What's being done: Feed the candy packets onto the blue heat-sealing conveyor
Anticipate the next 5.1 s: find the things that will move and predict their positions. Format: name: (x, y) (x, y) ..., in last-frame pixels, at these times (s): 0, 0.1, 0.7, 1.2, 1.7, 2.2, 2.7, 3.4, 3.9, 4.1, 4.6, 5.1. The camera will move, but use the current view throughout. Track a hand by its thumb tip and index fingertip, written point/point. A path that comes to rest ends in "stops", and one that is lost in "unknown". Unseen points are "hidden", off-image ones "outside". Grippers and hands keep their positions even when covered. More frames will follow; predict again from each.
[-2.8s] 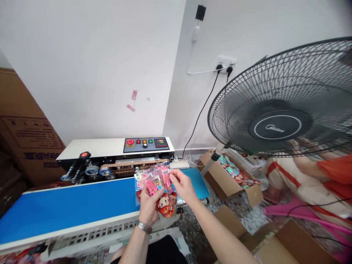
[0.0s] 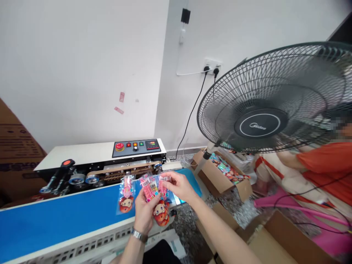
bunch of pink candy packets: (156, 197) (157, 197) (149, 196) (154, 194) (155, 195) (153, 195) (146, 192) (156, 196) (155, 197) (153, 196) hidden hidden
pink candy packet: hidden hidden (171, 182) (135, 188) (135, 188) (135, 188) hidden hidden hidden hidden hidden hidden
pink candy packet: hidden hidden hidden hidden hidden hidden (171, 183) (125, 194) (125, 194) (125, 194) hidden hidden
pink candy packet: hidden hidden hidden hidden hidden hidden hidden hidden hidden hidden (169, 183) (131, 194)
left hand: (160, 193)/(153, 185) (161, 193)/(154, 185) (154, 191)/(149, 186) (156, 191)/(151, 183) (159, 192)/(151, 185) (158, 191)/(150, 184) (152, 189)/(147, 185) (159, 193)/(155, 186) (159, 192)/(157, 188) (157, 191)/(154, 187) (158, 191)/(153, 185) (158, 191)/(162, 190)
right hand: (163, 182)/(160, 176) (164, 183)/(162, 176) (170, 173)/(171, 169) (158, 182)/(158, 179) (163, 186)/(161, 177) (162, 185)/(160, 180) (171, 176)/(172, 175) (158, 183)/(156, 175) (160, 183)/(156, 181) (163, 182)/(162, 175) (168, 173)/(169, 171) (156, 187)/(151, 181)

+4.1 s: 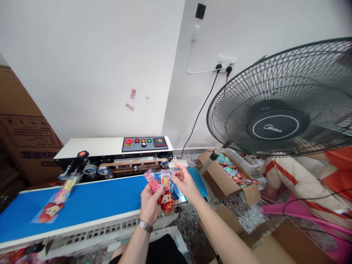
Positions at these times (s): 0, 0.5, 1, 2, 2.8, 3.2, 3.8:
pink candy packet: hidden (175, 181) (140, 187) (140, 187) hidden hidden hidden
pink candy packet: hidden (159, 193) (164, 198) (177, 180) (141, 191) hidden hidden
left hand: (164, 186)/(160, 182) (165, 186)/(160, 181) (165, 187)/(168, 187) (162, 183)/(159, 178) (183, 199)/(179, 194) outside outside
right hand: (170, 178)/(169, 172) (175, 170)/(175, 169) (163, 183)/(159, 177) (177, 172)/(178, 168) (288, 250)/(283, 238) outside outside

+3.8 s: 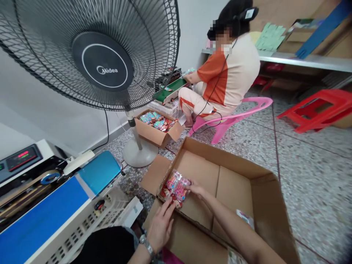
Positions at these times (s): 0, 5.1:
bunch of pink candy packets: (176, 188) (113, 182)
right hand: (181, 186)/(182, 182) (112, 203)/(117, 183)

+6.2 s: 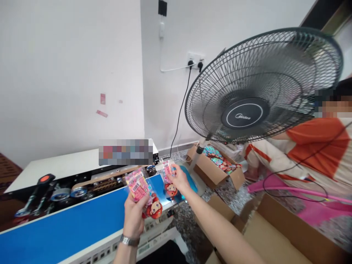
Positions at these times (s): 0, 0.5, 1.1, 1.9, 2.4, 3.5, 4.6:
bunch of pink candy packets: (143, 192) (148, 195) (154, 197) (141, 195) (149, 195) (144, 189) (144, 197)
pink candy packet: (170, 180) (137, 193) (68, 219) hidden hidden hidden hidden
pink candy packet: hidden hidden hidden (163, 180) (124, 199) hidden hidden
pink candy packet: hidden hidden hidden hidden hidden (160, 193) (101, 210)
left hand: (149, 191)/(143, 186) (154, 196)/(149, 186) (160, 197)/(156, 188) (150, 190)/(143, 186) (150, 189)/(149, 183) (154, 189)/(150, 185) (148, 189)/(145, 189)
right hand: (168, 175)/(170, 167) (153, 177)/(152, 177) (159, 180)/(158, 175) (164, 170)/(162, 170) (154, 195)/(154, 186) (163, 186)/(164, 186) (166, 171)/(165, 172)

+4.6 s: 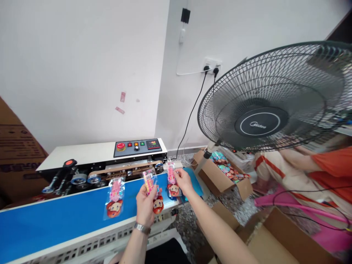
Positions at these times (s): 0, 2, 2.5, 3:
large shallow cardboard box: (281, 240) (281, 240) outside outside
left hand: (158, 185)/(154, 184) (178, 197)/(171, 190) unknown
right hand: (174, 170)/(173, 172) outside/(242, 251) unknown

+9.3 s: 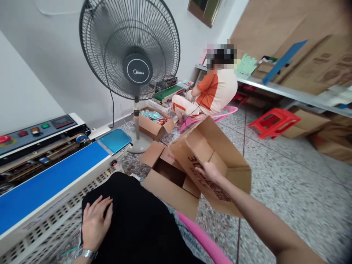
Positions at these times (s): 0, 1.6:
left hand: (112, 206)/(112, 201) (153, 200)/(156, 193)

